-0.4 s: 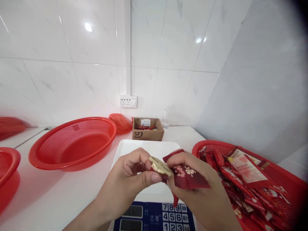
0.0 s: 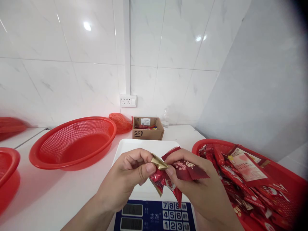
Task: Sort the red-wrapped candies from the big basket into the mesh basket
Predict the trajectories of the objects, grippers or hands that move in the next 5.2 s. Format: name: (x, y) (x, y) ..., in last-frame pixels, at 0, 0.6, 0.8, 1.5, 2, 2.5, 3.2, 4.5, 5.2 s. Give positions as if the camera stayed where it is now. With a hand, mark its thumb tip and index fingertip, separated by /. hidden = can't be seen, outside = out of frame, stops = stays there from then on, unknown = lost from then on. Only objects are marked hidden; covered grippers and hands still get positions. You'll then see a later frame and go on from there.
red candy with gold ends: (159, 172) (154, 162) (150, 167) (162, 174) (161, 170) (158, 173) (157, 167) (154, 169) (152, 164)
maroon candy packet with cream lettering: (186, 167) (192, 168) (185, 167) (197, 166) (197, 161) (186, 160) (201, 174) (193, 183) (191, 171)
shiny red candy with white round label: (175, 191) (178, 190) (176, 193) (181, 193) (181, 190) (178, 192) (175, 182) (171, 187) (175, 196)
left hand: (160, 162)/(155, 170) (149, 158)/(154, 160) (140, 163)/(143, 166) (148, 169)/(153, 178) (158, 190)/(156, 169) (164, 184)/(156, 173) (160, 182)/(152, 155) (162, 182)/(148, 154) (149, 173)/(144, 151)
right hand: (164, 169)/(166, 173) (166, 167)/(166, 167) (160, 166)/(160, 167) (168, 166)/(175, 174) (169, 158)/(175, 169) (163, 161)/(169, 166) (170, 158)/(174, 165) (167, 172)/(166, 167) (163, 171)/(162, 174)

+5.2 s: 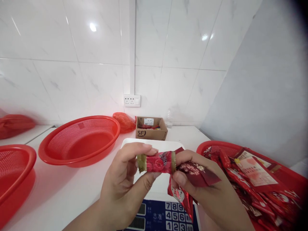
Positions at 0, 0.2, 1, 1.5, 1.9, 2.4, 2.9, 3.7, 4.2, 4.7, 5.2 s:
red candy with gold ends: (157, 162) (159, 161) (149, 161) (147, 161) (147, 161) (147, 161) (147, 161) hidden hidden hidden hidden
maroon candy packet with cream lettering: (197, 171) (195, 168) (177, 168) (156, 149) (160, 150) (153, 153) (161, 164) (168, 167) (166, 165) (169, 167) (167, 171)
shiny red candy with white round label: (180, 195) (180, 190) (178, 197) (176, 184) (181, 185) (179, 182) (180, 192) (184, 197) (181, 193) (183, 192) (183, 200)
left hand: (153, 171)/(150, 149) (156, 168)/(155, 148) (167, 160)/(167, 164) (148, 141)/(145, 147) (153, 149)/(152, 148) (163, 160)/(161, 156) (162, 170)/(161, 153) (165, 176)/(162, 154) (161, 174)/(161, 165) (158, 164)/(159, 154) (164, 172)/(160, 154)
right hand: (168, 170)/(167, 173) (167, 165)/(173, 171) (161, 174)/(154, 142) (161, 168)/(154, 145) (166, 154)/(165, 166) (164, 158)/(160, 152) (157, 168)/(153, 164) (168, 180)/(166, 168) (161, 175)/(166, 170) (173, 165)/(160, 161) (160, 187)/(156, 170)

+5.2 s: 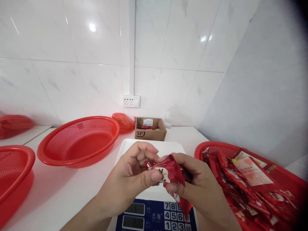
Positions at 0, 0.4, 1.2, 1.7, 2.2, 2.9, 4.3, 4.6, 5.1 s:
maroon candy packet with cream lettering: (166, 172) (157, 163) (157, 167) (158, 164) (162, 162) (149, 169) (148, 172) hidden hidden
shiny red candy with white round label: (181, 200) (181, 184) (181, 186) (173, 194) (177, 191) (181, 167) (169, 167) (165, 171) (165, 171)
dark red-black wrapped candy: hidden hidden hidden hidden hidden (196, 155) hidden (187, 173) (189, 174)
left hand: (163, 173)/(160, 155) (159, 169)/(157, 161) (162, 168)/(160, 163) (161, 168)/(155, 161) (157, 165)/(155, 157) (167, 170)/(164, 158) (167, 175)/(165, 154) (157, 175)/(165, 168) (157, 173)/(164, 167)
right hand: (159, 188)/(156, 171) (168, 161)/(164, 156) (169, 167)/(165, 165) (156, 175)/(154, 151) (157, 173)/(157, 154) (177, 145)/(185, 127) (170, 185)/(168, 159) (170, 191)/(164, 162) (173, 191)/(171, 158)

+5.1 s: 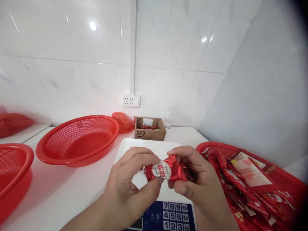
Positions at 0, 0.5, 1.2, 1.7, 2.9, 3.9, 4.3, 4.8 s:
shiny red candy with white round label: (165, 170) (164, 172) (162, 174) (161, 177) (162, 187) (159, 181) (164, 171) (160, 167)
dark red-black wrapped candy: (189, 173) (188, 175) (184, 174) (187, 167) (188, 170) (188, 169) (187, 172) (183, 168)
left hand: (156, 173)/(163, 166) (158, 176)/(166, 167) (165, 176)/(172, 169) (161, 164)/(161, 165) (161, 169)/(161, 163) (160, 162)/(165, 163) (162, 161)/(164, 162) (165, 172)/(155, 154)
right hand: (172, 191)/(170, 157) (168, 200)/(168, 160) (162, 196)/(165, 161) (167, 160)/(165, 164) (167, 160)/(171, 178) (165, 158)/(168, 174) (174, 152)/(174, 167) (159, 179)/(153, 155)

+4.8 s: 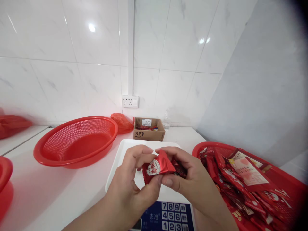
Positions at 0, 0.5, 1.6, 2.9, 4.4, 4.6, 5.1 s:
shiny red candy with white round label: (158, 167) (165, 170) (167, 171) (167, 170) (156, 167) stops
dark red-black wrapped candy: (180, 168) (187, 171) (190, 175) (191, 174) (177, 195) stops
left hand: (162, 172)/(152, 154) (159, 178)/(158, 168) (161, 184)/(150, 189) (156, 178)/(148, 191) (163, 220)/(146, 204) (164, 224)/(146, 209) (166, 224)/(145, 209)
right hand: (157, 178)/(151, 155) (166, 182)/(165, 165) (162, 189)/(170, 164) (162, 187)/(172, 163) (157, 215)/(154, 207) (158, 224)/(155, 211) (158, 229)/(161, 218)

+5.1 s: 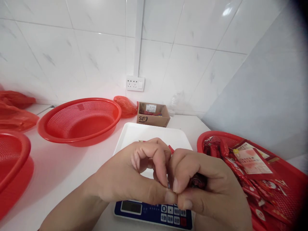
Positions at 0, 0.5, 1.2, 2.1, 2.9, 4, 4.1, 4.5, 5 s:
dark red-black wrapped candy: (198, 182) (197, 183) (198, 181) (200, 183) (198, 182) (201, 185) (202, 185) (200, 184) (186, 187)
left hand: (178, 207)/(156, 191) (173, 207)/(154, 192) (169, 195)/(160, 193) (174, 203)/(165, 193) (177, 199)/(162, 195) (171, 176)/(170, 185) (170, 177)/(169, 186) (164, 167)/(162, 174) (157, 169)/(158, 183)
right hand: (173, 215)/(179, 204) (174, 215)/(172, 201) (170, 199)/(174, 195) (172, 208)/(172, 203) (170, 201)/(172, 198) (167, 185)/(175, 190) (166, 185)/(173, 187) (170, 171)/(166, 177) (166, 173)/(166, 184)

